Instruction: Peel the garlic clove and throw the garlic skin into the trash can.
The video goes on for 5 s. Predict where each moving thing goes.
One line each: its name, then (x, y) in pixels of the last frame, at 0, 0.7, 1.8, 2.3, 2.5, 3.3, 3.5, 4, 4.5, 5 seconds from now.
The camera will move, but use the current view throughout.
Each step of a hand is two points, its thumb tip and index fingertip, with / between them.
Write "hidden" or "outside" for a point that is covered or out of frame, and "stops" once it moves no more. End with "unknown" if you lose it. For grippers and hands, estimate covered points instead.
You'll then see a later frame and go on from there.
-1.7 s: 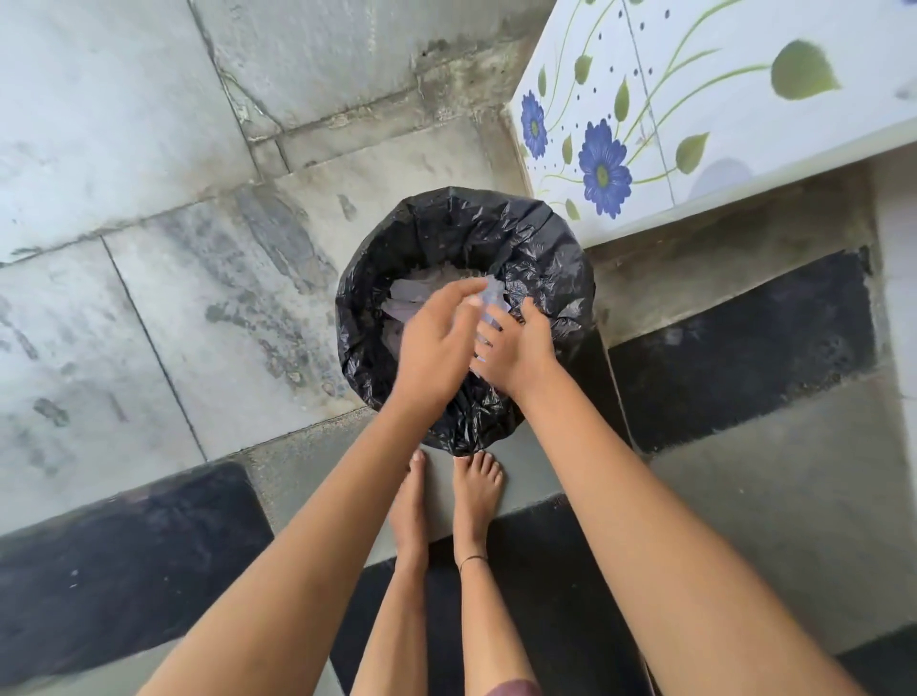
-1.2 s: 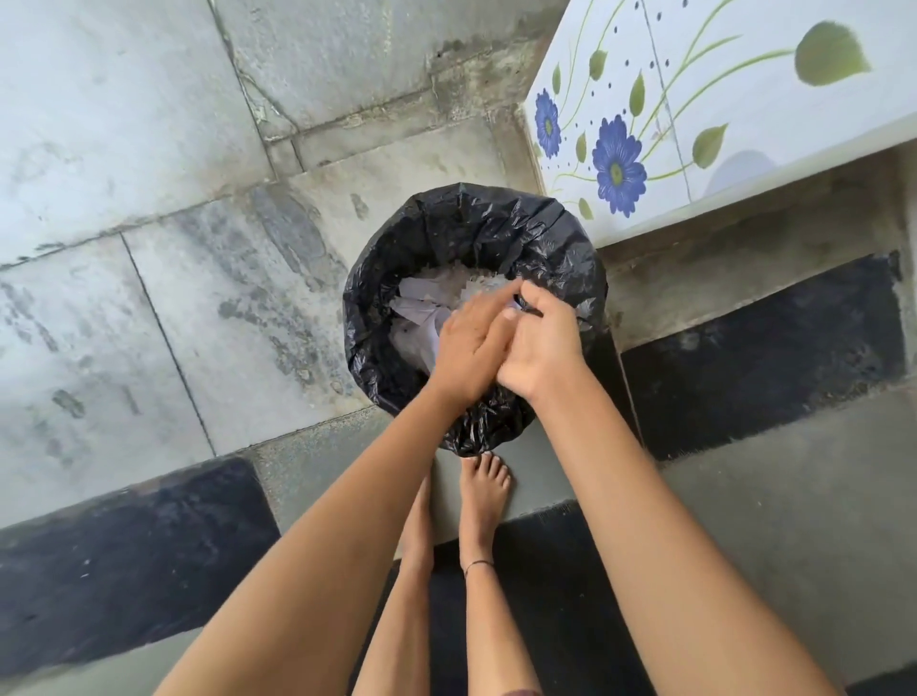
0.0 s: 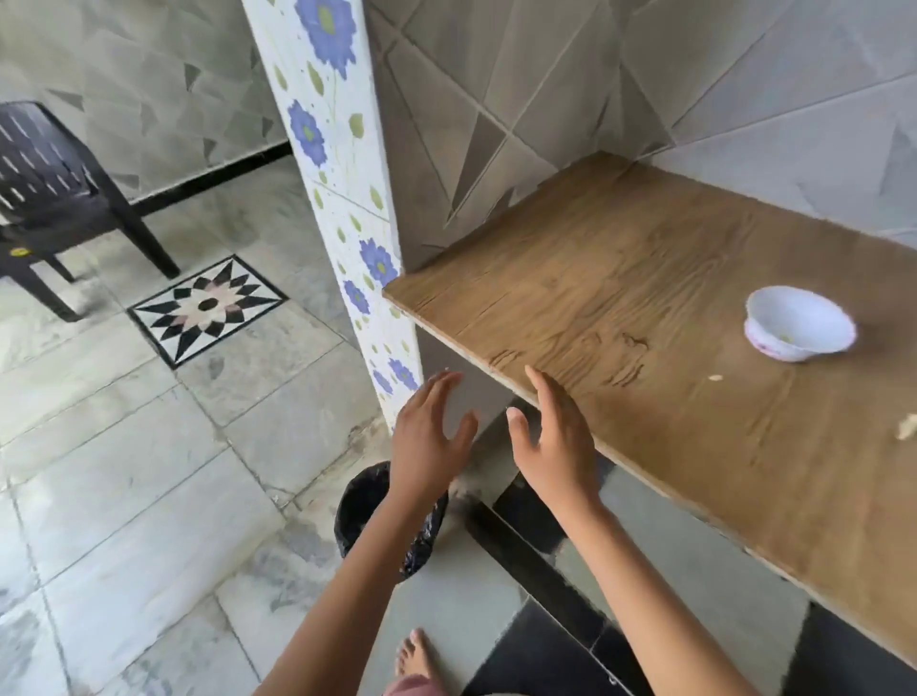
garlic bulb remnant with stem: (907, 426) (907, 426) (907, 426) outside outside outside outside outside outside outside
left hand: (474, 410)/(463, 372) (797, 404)/(801, 372) outside outside outside outside outside outside outside outside
right hand: (514, 410)/(529, 370) outside outside outside outside outside outside outside outside outside

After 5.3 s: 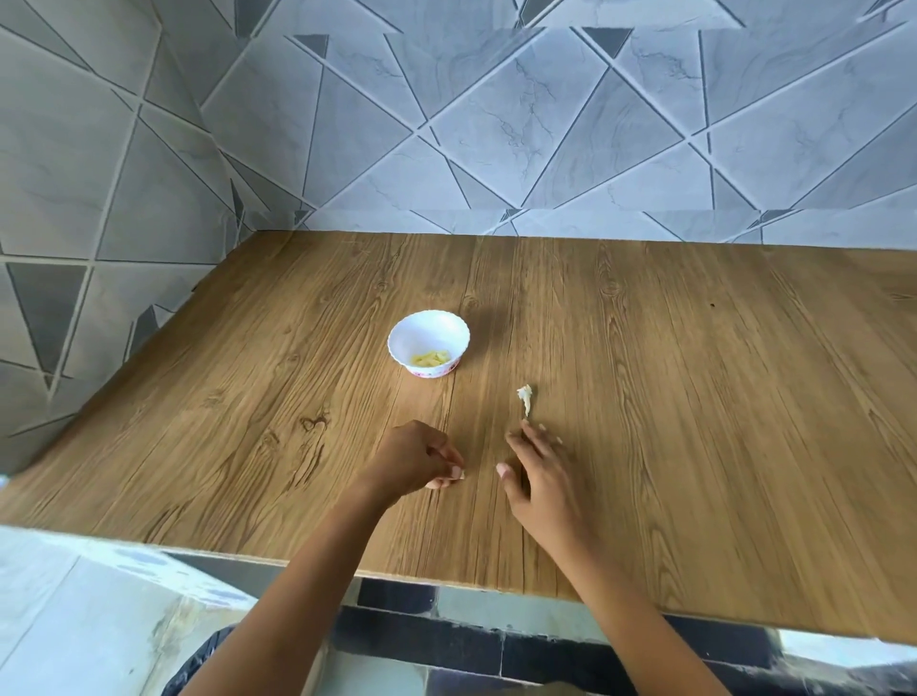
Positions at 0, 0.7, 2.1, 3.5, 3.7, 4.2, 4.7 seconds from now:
garlic clove: (460, 472) (468, 474) (478, 452) (476, 437) (487, 436) (482, 436) (479, 445)
papery garlic skins: hidden hidden hidden hidden (459, 428) (452, 471) (452, 471)
left hand: (454, 471)/(459, 470) (458, 472)/(467, 471) (459, 448)/(466, 448) (461, 427)/(452, 437) (447, 420)/(447, 436) (470, 442)/(473, 432) (474, 445)/(480, 452)
right hand: (503, 469)/(511, 440) (499, 472)/(501, 447) (476, 457)/(470, 460) (488, 437)/(487, 443) (498, 439)/(488, 441) (488, 438)/(486, 436) (494, 437)/(490, 443)

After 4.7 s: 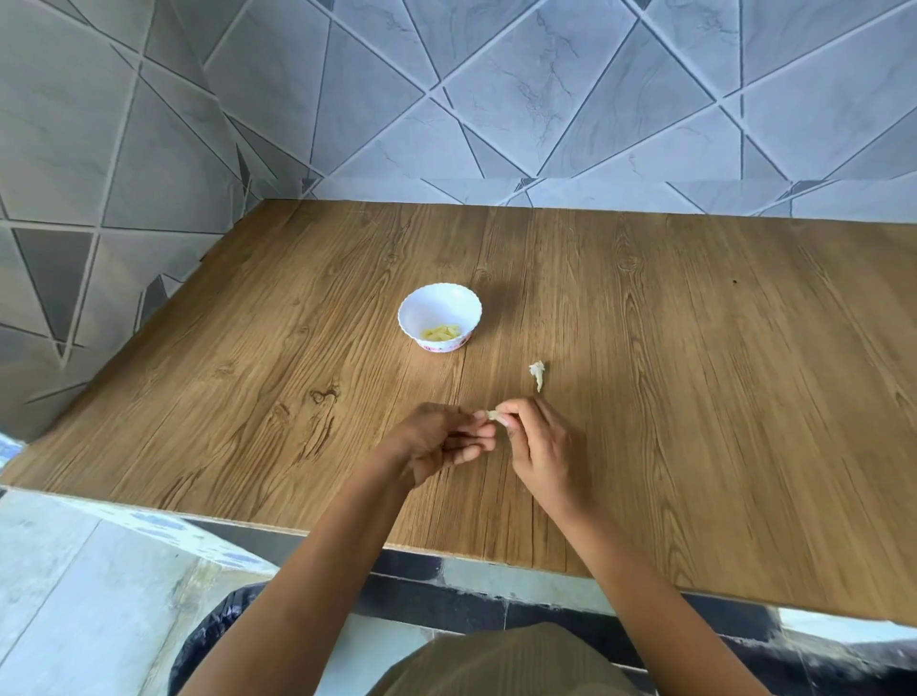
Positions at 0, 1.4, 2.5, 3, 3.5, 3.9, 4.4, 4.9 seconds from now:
garlic clove: (493, 416) (478, 417) (473, 416) (470, 419) (476, 421) stops
left hand: (488, 415)/(494, 423) (473, 413)/(473, 417) (465, 408)/(470, 420) (463, 416)/(465, 420) (468, 419)/(476, 418) (468, 422)/(473, 415) (465, 422)/(469, 414) (474, 420)/(477, 421)
right hand: (509, 408)/(505, 414) (500, 422)/(494, 412) (490, 423)/(495, 425) (476, 422)/(473, 415) (477, 424)/(470, 425) (484, 418)/(491, 423) (482, 419)/(477, 415) (483, 421)/(479, 430)

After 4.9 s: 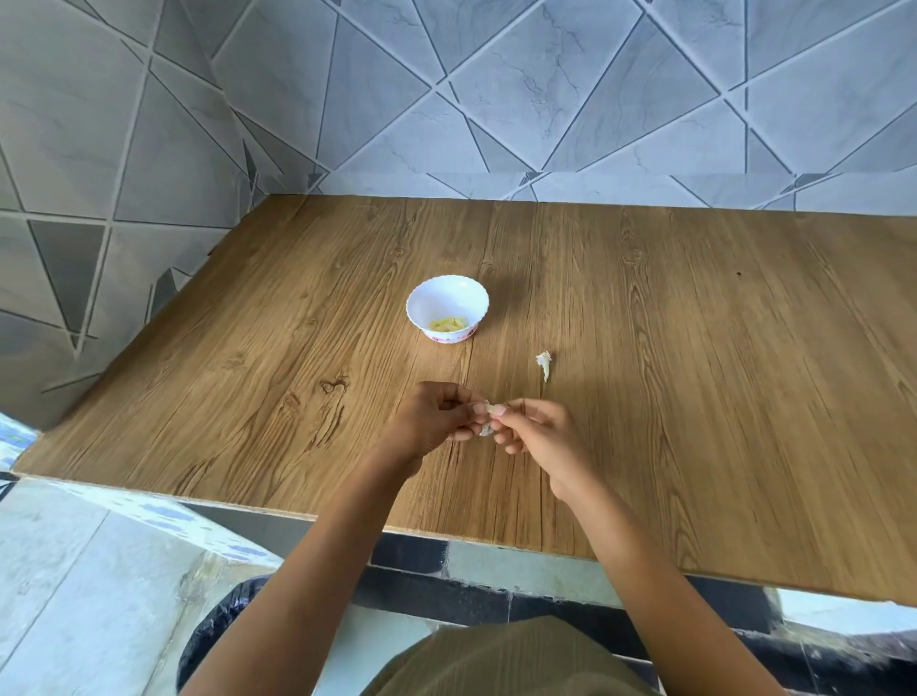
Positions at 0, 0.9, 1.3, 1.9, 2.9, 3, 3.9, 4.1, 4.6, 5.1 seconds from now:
garlic clove: (490, 409) (502, 403) (497, 405) (500, 396) (502, 403) (501, 406) (411, 372) (409, 374) stops
papery garlic skins: (484, 431) (484, 431) (484, 431) (484, 431) (484, 431) (484, 431) (484, 431) (484, 431) (484, 431) (512, 431)
left hand: (484, 408)/(487, 409) (491, 406)/(497, 393) (492, 405)/(491, 398) (485, 396)/(489, 384) (493, 402)/(495, 394) (488, 403)/(495, 402) (399, 374)/(411, 366) (403, 378)/(413, 367) (460, 428)/(463, 411) (483, 413)/(489, 418)
right hand: (493, 409)/(489, 418) (501, 407)/(496, 413) (498, 405)/(498, 406) (503, 401)/(502, 398) (507, 405)/(505, 403) (504, 408)/(500, 406) (527, 437)/(536, 403) (526, 437)/(535, 405) (525, 446)/(545, 405) (537, 442)/(550, 405)

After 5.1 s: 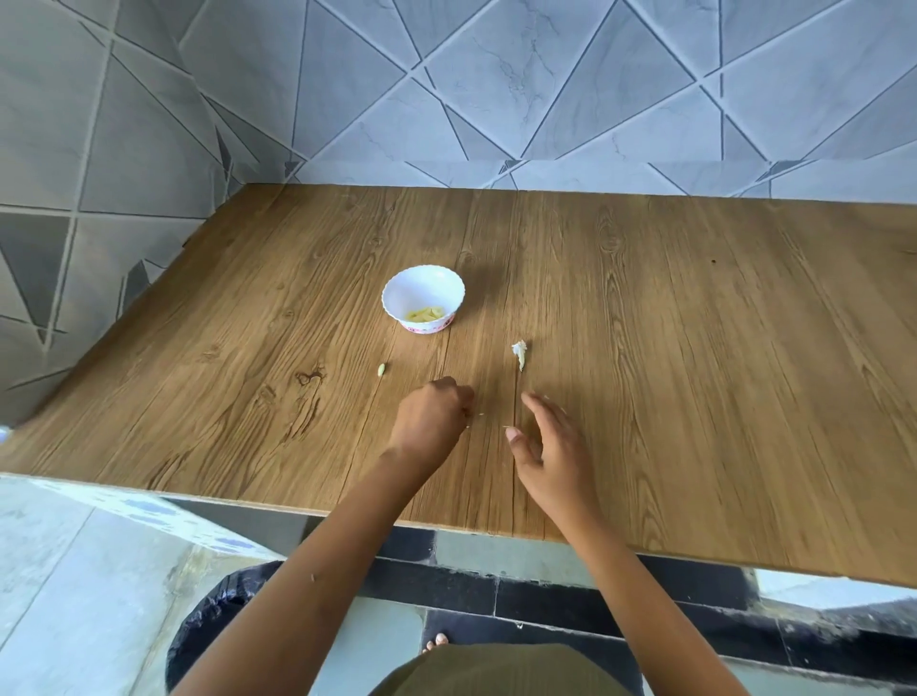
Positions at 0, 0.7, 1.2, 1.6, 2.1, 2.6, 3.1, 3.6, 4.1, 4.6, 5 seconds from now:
papery garlic skins: (484, 418) (526, 420) (531, 422) (575, 424) (567, 430) (541, 429) (541, 423) (528, 419) (535, 418) (523, 418) (478, 422)
left hand: (457, 402)/(463, 407) (510, 404)/(532, 406) (481, 376)/(503, 376) (467, 399)/(488, 396) (506, 407)/(516, 413) (524, 399)/(540, 393) (456, 399)/(476, 395) (474, 407)/(467, 407) (534, 404)/(530, 396) (459, 381)/(482, 371) (387, 422)/(396, 403)
right hand: (509, 429)/(523, 393) (514, 395)/(518, 395) (535, 391)/(523, 385) (581, 395)/(570, 385) (574, 400)/(562, 390) (543, 400)/(532, 393) (543, 393)/(530, 384) (531, 391)/(516, 380) (528, 399)/(526, 392) (528, 388)/(513, 380) (476, 392)/(463, 388)

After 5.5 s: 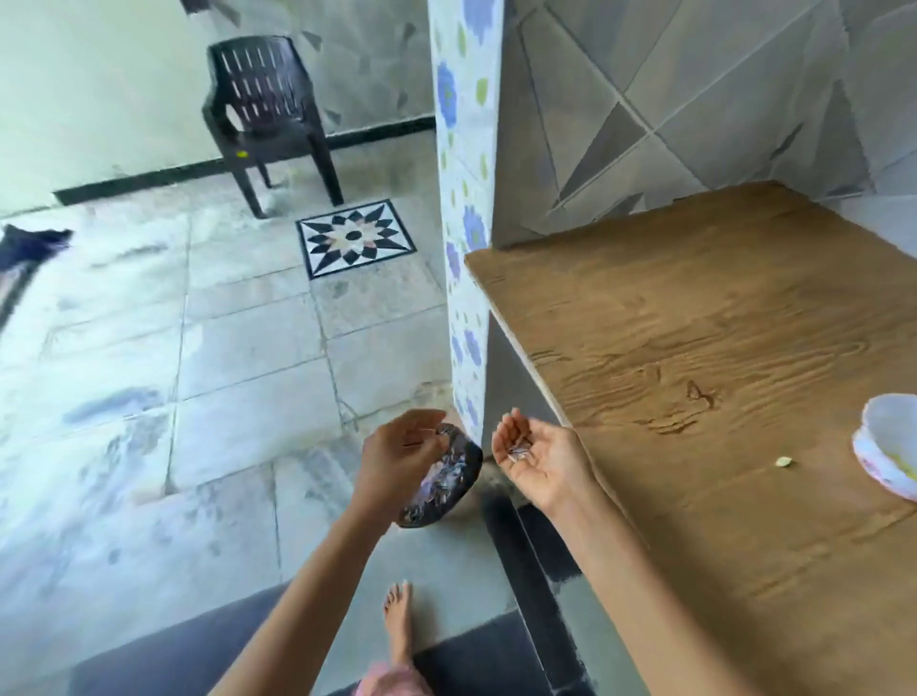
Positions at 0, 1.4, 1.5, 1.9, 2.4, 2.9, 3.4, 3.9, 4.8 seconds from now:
garlic clove: (784, 461) (784, 461) (784, 461) (784, 461) (784, 461) (784, 461) (784, 461) (802, 423) hidden
left hand: (438, 441)/(446, 421) (401, 467)/(403, 466) (415, 451)/(419, 445) (398, 464)/(395, 459) (367, 413)/(360, 394) (429, 394)/(431, 351) (693, 462)/(713, 438) (785, 411)/(807, 415) outside
right hand: (519, 425)/(512, 416) (428, 453)/(415, 463) (429, 449)/(416, 462) (419, 452)/(422, 450) (398, 421)/(409, 403) (469, 416)/(501, 390) (845, 623)/outside (879, 639)/outside outside

